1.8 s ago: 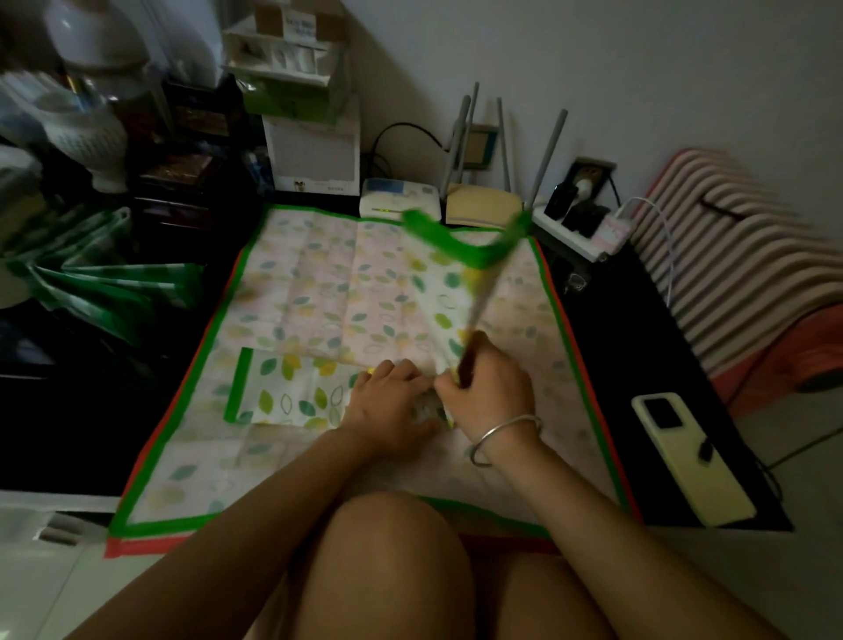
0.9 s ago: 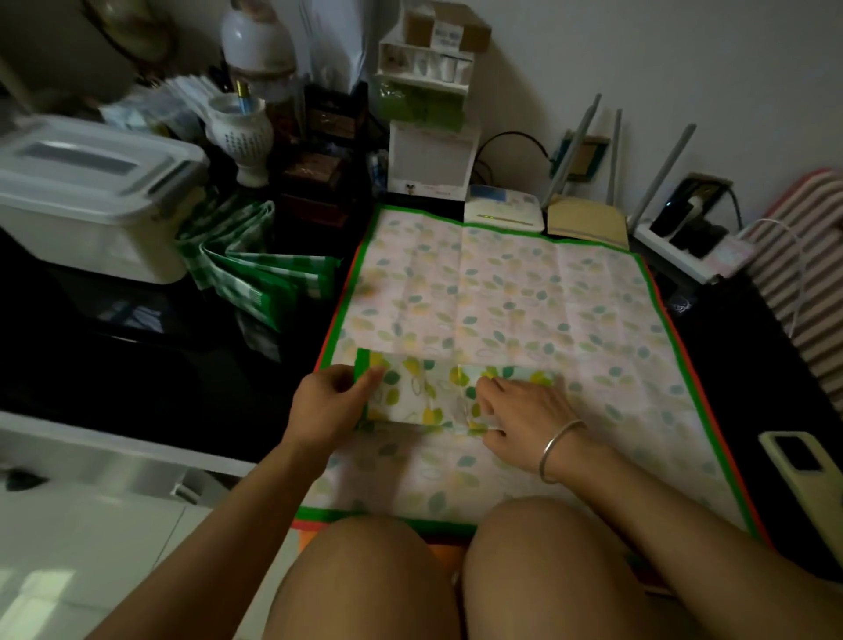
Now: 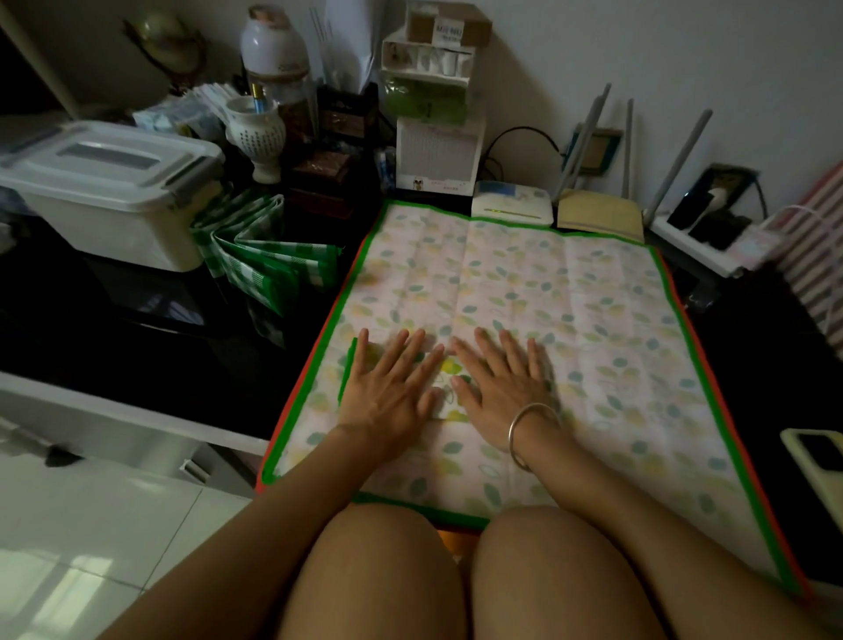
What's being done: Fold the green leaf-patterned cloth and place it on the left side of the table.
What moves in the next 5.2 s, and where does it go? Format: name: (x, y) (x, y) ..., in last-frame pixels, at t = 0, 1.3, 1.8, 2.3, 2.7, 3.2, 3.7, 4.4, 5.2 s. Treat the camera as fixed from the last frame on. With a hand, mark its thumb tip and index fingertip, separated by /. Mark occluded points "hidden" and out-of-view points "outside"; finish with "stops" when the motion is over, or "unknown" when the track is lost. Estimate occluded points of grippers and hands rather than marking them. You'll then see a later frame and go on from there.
green leaf-patterned cloth: (445, 384) (456, 383) (463, 381) (401, 380) (395, 391) (402, 388) (358, 336) (335, 291) (329, 260)
folded green checked cloths: (261, 251) (261, 251) (261, 251) (261, 251) (261, 251) (261, 251) (261, 251) (260, 251) (253, 230)
left hand: (441, 385)/(443, 341) (451, 392)/(450, 344) (460, 405)/(454, 348) (348, 301)/(353, 295) (386, 371)/(380, 325) (387, 370)/(382, 326) (314, 340)/(282, 305) (253, 273)/(259, 215) (264, 245)/(243, 237)
right hand: (456, 374)/(458, 332) (552, 353)/(559, 378) (514, 308)/(521, 345) (390, 362)/(389, 355) (395, 370)/(382, 368) (414, 354)/(416, 334) (374, 322)/(370, 306) (359, 283)/(351, 274) (326, 256)/(362, 253)

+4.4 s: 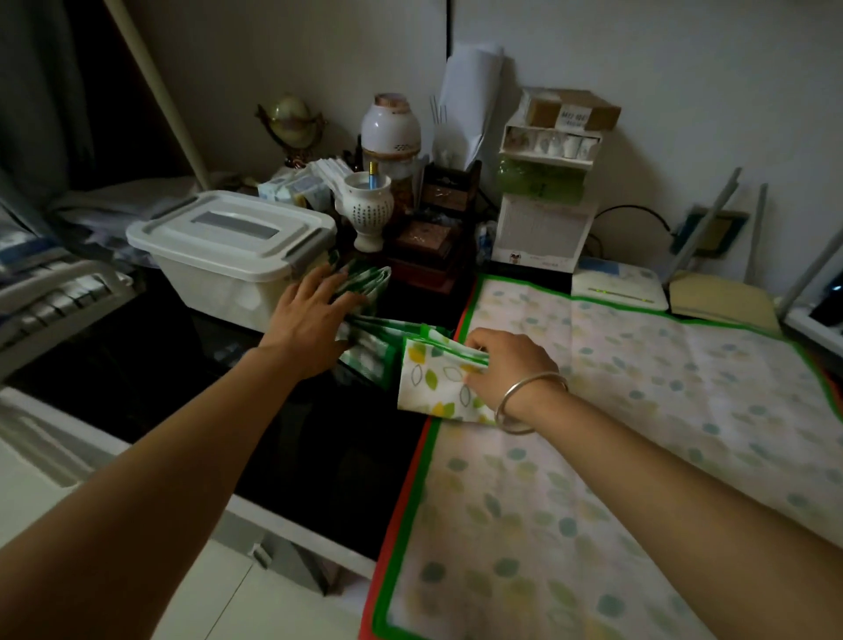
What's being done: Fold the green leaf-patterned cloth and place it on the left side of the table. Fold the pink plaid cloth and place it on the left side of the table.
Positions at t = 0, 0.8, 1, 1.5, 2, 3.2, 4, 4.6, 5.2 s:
green leaf-patterned cloth: (445, 377) (434, 339) (411, 311) (378, 299) (354, 291) (385, 335) stops
green leaf-patterned cloth: (639, 429) (639, 429) (639, 429) (639, 429) (639, 429) (639, 429) (613, 425) (612, 435) (606, 450)
folded green checked cloths: (362, 323) (360, 303) (357, 295) (339, 293) (328, 279) (319, 296) stops
left hand: (351, 344)/(364, 286) (366, 316)/(345, 306) (365, 316)/(340, 304) (332, 310)/(329, 294) (314, 300)/(318, 281) outside/(521, 550) (545, 486)/(503, 472) (504, 464)/(491, 445) (498, 436)/(480, 410)
right hand: (467, 368)/(460, 357) (430, 333)/(464, 330) (396, 316)/(433, 310) (371, 286)/(389, 298) (341, 282)/(366, 284) (535, 492)/(538, 486) (786, 627)/(785, 596) outside (819, 513)/(818, 557)

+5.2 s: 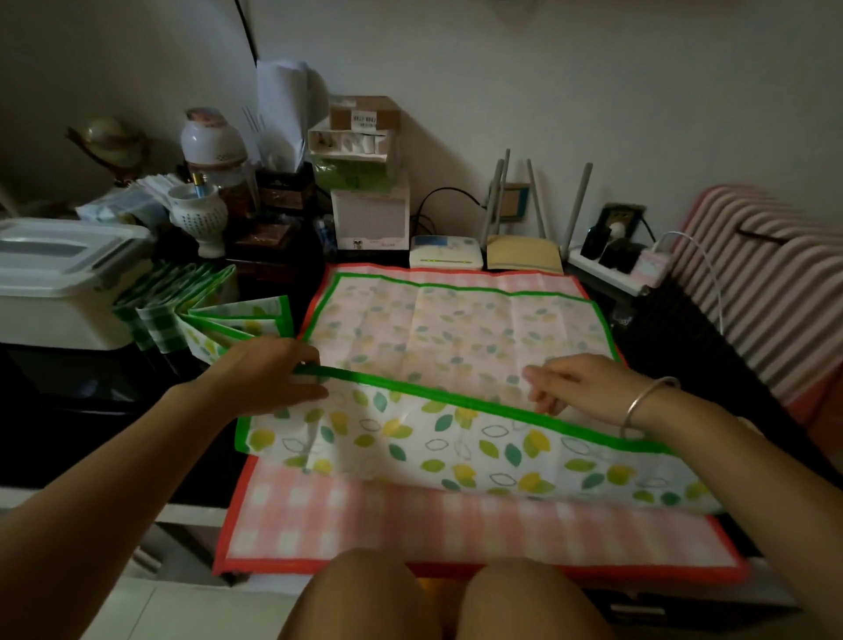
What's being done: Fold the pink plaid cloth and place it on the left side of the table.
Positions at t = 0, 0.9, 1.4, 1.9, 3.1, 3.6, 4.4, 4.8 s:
green leaf-patterned cloth: (458, 389) (459, 390) (454, 420) (458, 412) (450, 405) (454, 418) (455, 413) (463, 428)
left hand: (328, 385)/(314, 369) (393, 382)/(387, 360) (395, 418)/(375, 386) (412, 477)/(409, 416) (346, 438)/(354, 411) (448, 481)/(442, 385) (449, 479)/(438, 380) (419, 459)/(410, 430)
right hand: (516, 372)/(533, 404) (518, 395)/(516, 374) (525, 410)/(529, 407) (514, 405)/(521, 386) (567, 447)/(566, 401) (489, 350)/(489, 324) (476, 284)/(472, 275) (492, 447)/(489, 435)

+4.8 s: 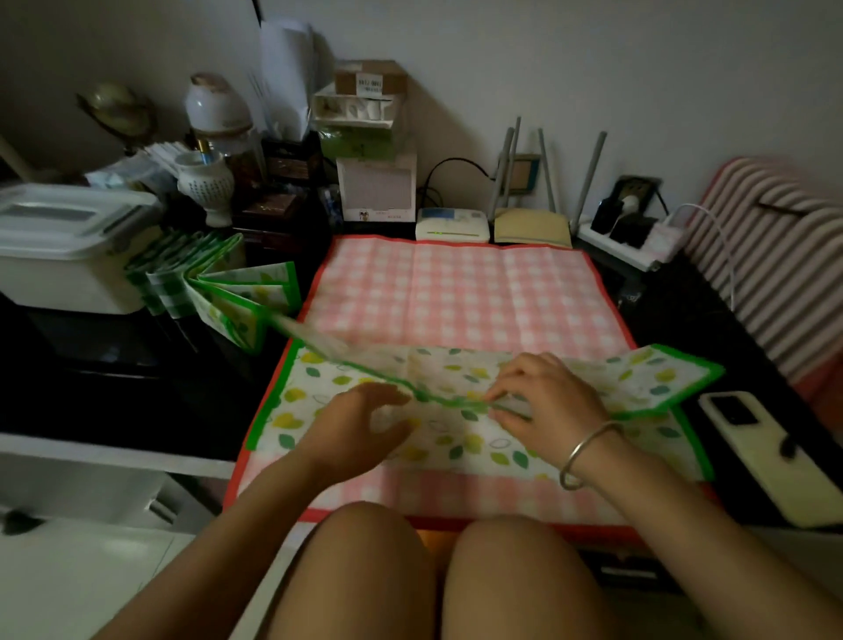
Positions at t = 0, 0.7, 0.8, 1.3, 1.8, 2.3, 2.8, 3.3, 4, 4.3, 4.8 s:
left hand: (417, 421)/(410, 394) (382, 463)/(392, 441) (382, 463)/(386, 451) (423, 453)/(436, 338) (428, 457)/(438, 351) (364, 381)/(341, 355) (409, 438)/(411, 432) (398, 454)/(414, 443) (420, 377)/(418, 388) (404, 395)/(365, 383) (358, 439)/(334, 423)
right hand: (490, 412)/(487, 400) (495, 474)/(491, 467) (493, 472)/(489, 466) (490, 432)/(495, 456) (542, 386)/(570, 355) (539, 386)/(569, 354) (559, 388)/(586, 340) (495, 469)/(506, 448) (504, 382)/(517, 385) (495, 377)/(505, 387) (495, 385)/(515, 394)

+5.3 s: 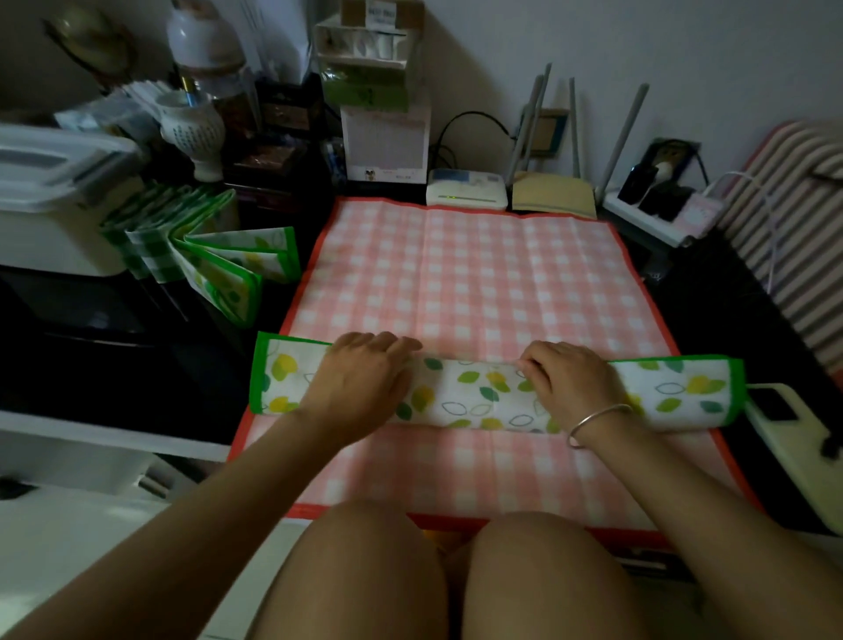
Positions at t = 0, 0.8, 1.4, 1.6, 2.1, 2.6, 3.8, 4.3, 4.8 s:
green leaf-patterned cloth: (487, 393) (490, 396) (486, 394) (484, 393) (483, 393) (491, 390) (402, 357) (385, 357) (367, 370)
left hand: (406, 368)/(413, 350) (464, 395)/(479, 360) (481, 404)/(481, 358) (488, 416)/(481, 357) (492, 421)/(489, 351) (494, 421)/(485, 359) (314, 389)/(331, 355) (308, 399)/(318, 353) (284, 361)/(262, 318)
right hand: (525, 359)/(532, 369) (514, 365)/(523, 367) (598, 402)/(591, 352) (646, 356)/(637, 333) (617, 432)/(605, 433) (591, 405)/(584, 406) (419, 369)/(433, 362) (415, 371)/(428, 365) (383, 418)/(392, 376)

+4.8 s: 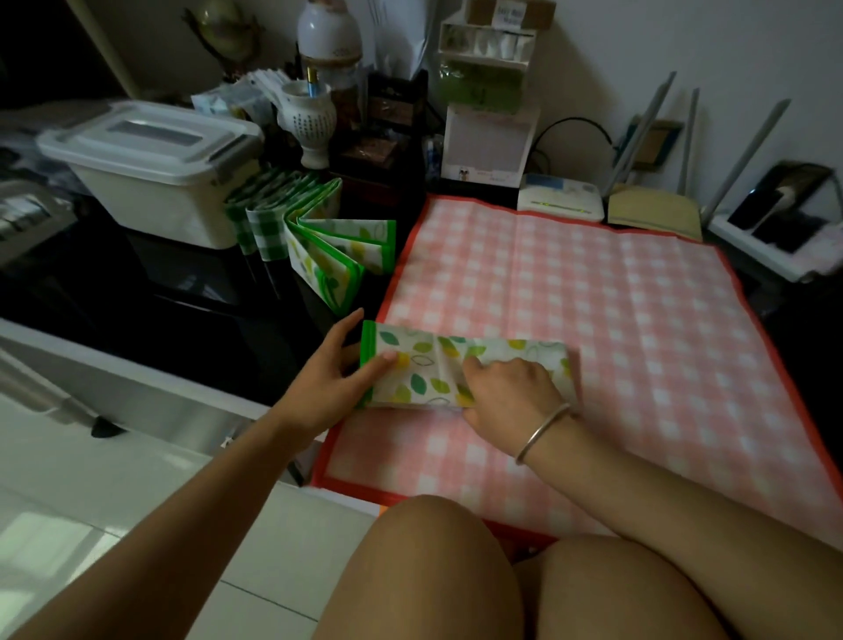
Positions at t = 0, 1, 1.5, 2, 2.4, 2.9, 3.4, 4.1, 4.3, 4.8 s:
green leaf-patterned cloth: (461, 371) (458, 366) (455, 369) (463, 375) (461, 375) (466, 376) (492, 381) (433, 386) (422, 386) (437, 382)
left hand: (390, 351)/(364, 306) (418, 403)/(431, 344) (396, 388)/(415, 361) (469, 374)/(465, 328) (456, 371)/(445, 318) (460, 370)/(446, 310) (493, 397)/(481, 349) (365, 306)/(389, 294) (371, 308)/(383, 288) (413, 376)/(409, 329)
right hand: (467, 421)/(482, 380) (480, 364)/(471, 320) (475, 370)/(472, 320) (474, 377)/(466, 333) (507, 358)/(508, 321) (555, 343)/(561, 361) (583, 344)/(591, 363) (404, 322)/(423, 355) (417, 352)/(415, 373) (447, 354)/(450, 329)

